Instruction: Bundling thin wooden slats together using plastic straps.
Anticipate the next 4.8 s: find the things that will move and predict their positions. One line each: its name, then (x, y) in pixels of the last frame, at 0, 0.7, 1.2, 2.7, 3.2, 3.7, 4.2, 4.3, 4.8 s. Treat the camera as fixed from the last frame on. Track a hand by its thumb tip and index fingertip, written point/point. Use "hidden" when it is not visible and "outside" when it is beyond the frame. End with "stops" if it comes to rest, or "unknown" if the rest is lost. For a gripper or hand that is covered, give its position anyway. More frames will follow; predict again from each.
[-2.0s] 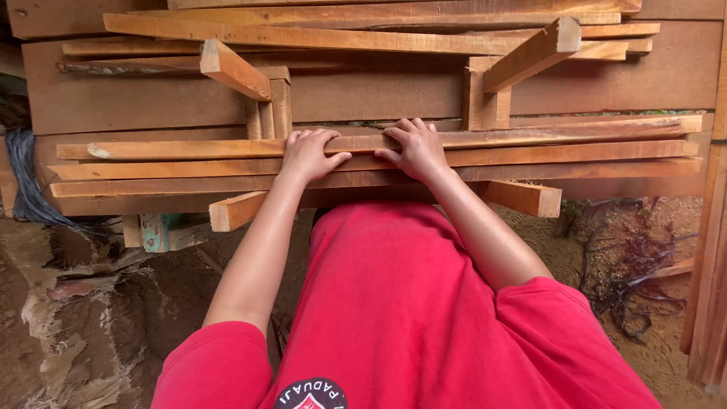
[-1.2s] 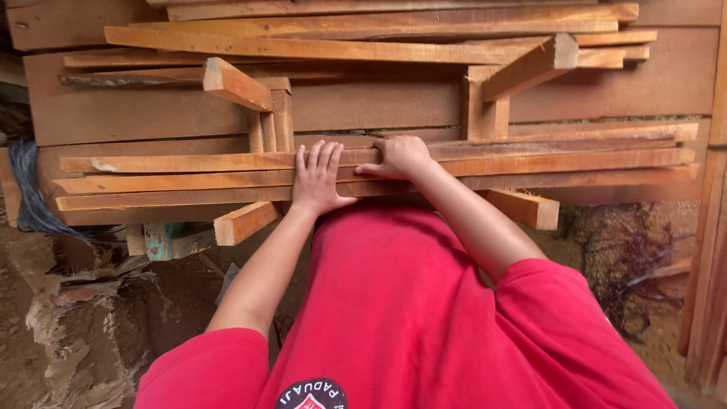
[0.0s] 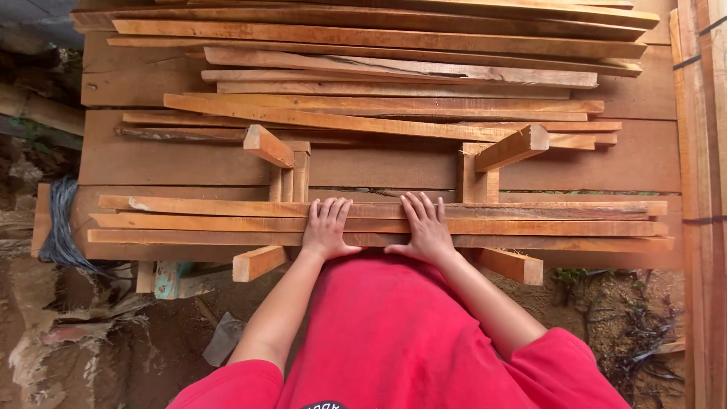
wooden slat with dark bark edge: (384, 210) (382, 210) (383, 210) (382, 209) (386, 213) (387, 212) (387, 210) (387, 210) (368, 207)
left hand: (357, 249)/(350, 200) (355, 252)/(348, 203) (349, 255)/(348, 204) (345, 250)/(348, 201) (348, 252)/(351, 203) (346, 250)/(350, 202) (347, 253)/(348, 202) (346, 253)/(347, 202) (373, 249)/(355, 202)
right hand: (387, 251)/(402, 196) (398, 256)/(402, 203) (396, 258)/(402, 206) (399, 254)/(405, 202) (366, 223)/(393, 214) (363, 224)/(384, 212) (364, 223)/(383, 207) (363, 223)/(383, 207) (407, 220)/(414, 201)

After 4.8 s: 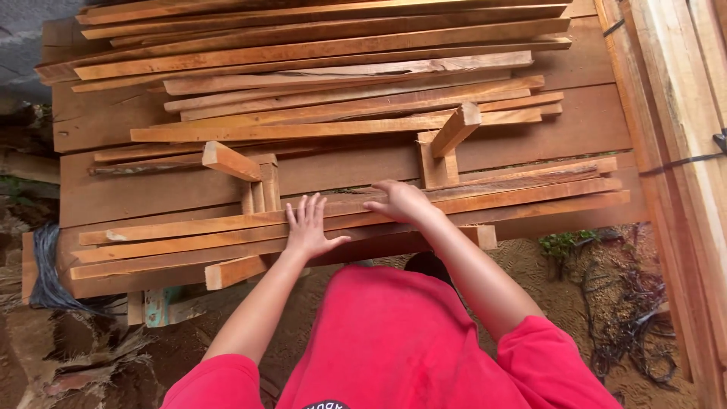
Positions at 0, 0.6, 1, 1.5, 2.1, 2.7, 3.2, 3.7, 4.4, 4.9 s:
light tan wooden slat: (358, 198) (358, 198) (358, 198) (358, 198) (358, 198) (358, 198) (386, 192) (382, 193) (375, 194) (382, 193)
left hand: (347, 240)/(324, 199) (440, 210)/(418, 187) (445, 209)/(417, 185) (444, 209)/(417, 186) (531, 166)/(504, 152) (569, 175)/(536, 168) (556, 174)/(533, 168) (557, 176)/(534, 169) (557, 175)/(535, 168) (567, 177)/(543, 165)
right hand: (370, 207)/(377, 189) (494, 220)/(495, 170) (512, 221)/(505, 172) (514, 221)/(507, 172) (541, 190)/(540, 166) (578, 159)/(572, 173) (589, 160)/(581, 167) (589, 165)/(577, 168) (586, 172)/(575, 168) (593, 168)/(582, 164)

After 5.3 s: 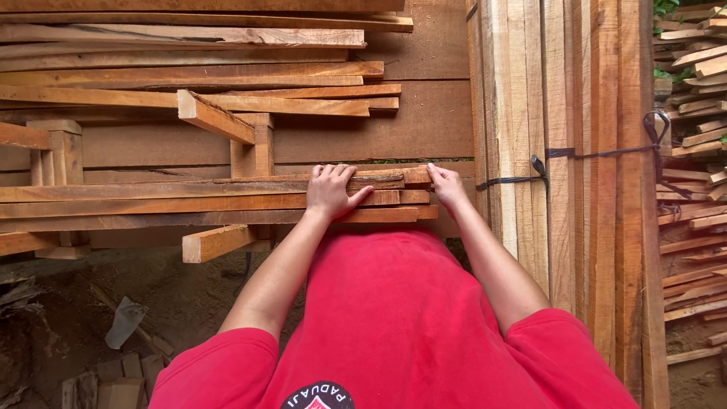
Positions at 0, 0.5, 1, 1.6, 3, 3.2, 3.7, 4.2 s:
wooden slat with dark bark edge: (199, 190) (199, 190) (199, 190) (199, 190) (212, 183) (216, 182) (225, 174) (221, 183)
light tan wooden slat: (214, 182) (213, 179) (215, 177) (213, 175) (224, 175) (226, 175) (229, 166) (224, 176)
left hand: (369, 188)/(355, 170) (370, 190)/(354, 169) (367, 186)/(354, 167) (365, 186)/(356, 165) (384, 187)/(389, 174) (396, 186)/(401, 171) (415, 181)/(417, 165) (369, 196)/(359, 161)
right hand: (429, 167)/(425, 167) (416, 171)/(412, 166) (423, 172)/(418, 169) (424, 173)/(422, 169) (430, 161)/(418, 163) (430, 157)/(419, 162) (426, 148)/(420, 159) (436, 179)/(431, 186)

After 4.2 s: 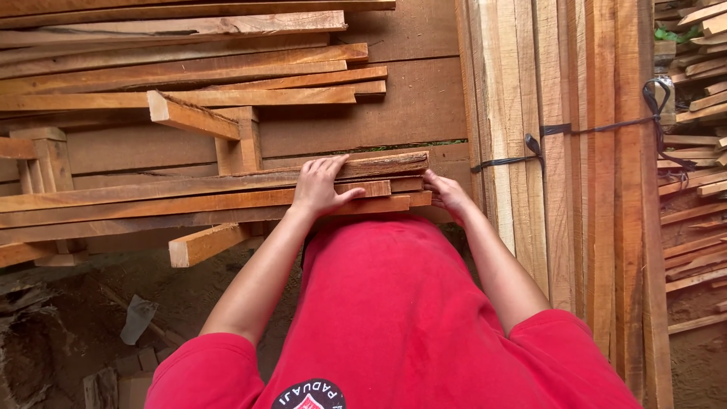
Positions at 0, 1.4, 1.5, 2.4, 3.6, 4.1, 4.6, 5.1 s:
brown wooden slat: (204, 217) (204, 217) (204, 217) (204, 217) (204, 217) (204, 217) (204, 217) (186, 218)
left hand: (360, 190)/(348, 155) (364, 202)/(349, 159) (364, 203)/(349, 160) (363, 201)/(352, 159) (387, 205)/(382, 164) (351, 212)/(354, 157) stops
right hand: (430, 169)/(427, 176) (416, 192)/(426, 169) (418, 191)/(423, 174) (437, 140)/(428, 147) (439, 145)/(427, 151) (435, 173)/(411, 176) (416, 190)/(421, 184) (397, 193)/(416, 191)

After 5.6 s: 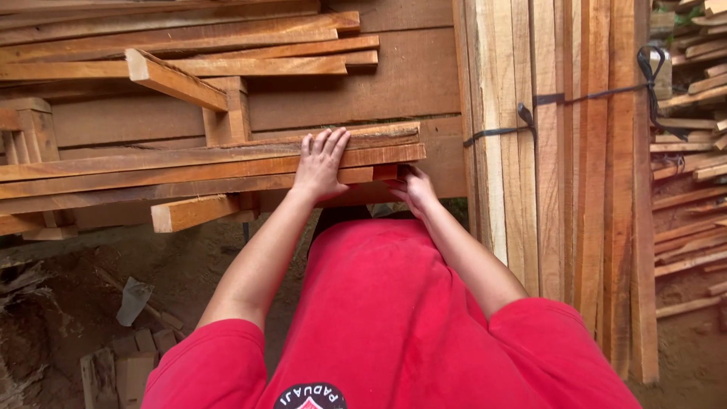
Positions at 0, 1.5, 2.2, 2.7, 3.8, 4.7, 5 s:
right hand: (403, 169)/(403, 164) (436, 140)/(430, 138) (405, 172)/(411, 167) (416, 165)/(418, 162) (438, 105)/(420, 113) (414, 172)/(420, 160) (407, 173)/(406, 178)

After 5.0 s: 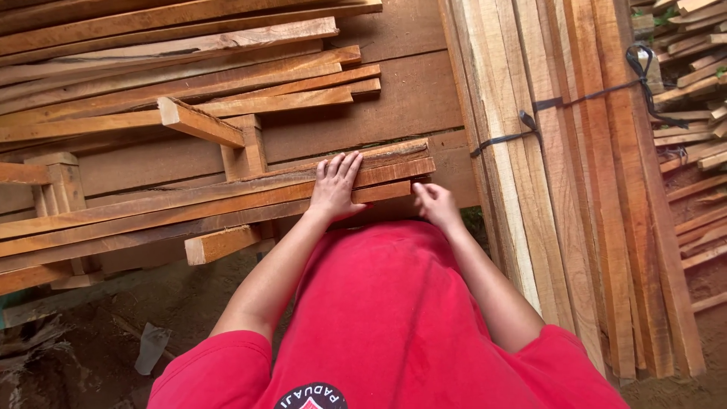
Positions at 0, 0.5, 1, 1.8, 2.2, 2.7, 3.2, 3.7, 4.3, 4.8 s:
right hand: (417, 186)/(417, 191) (419, 185)/(420, 190) (451, 176)/(441, 181) (428, 133)/(419, 132) (439, 123)/(417, 132) (428, 131)/(418, 136) (427, 128)/(415, 133) (438, 124)/(415, 134) (436, 124)/(436, 125) (398, 146)/(411, 126)

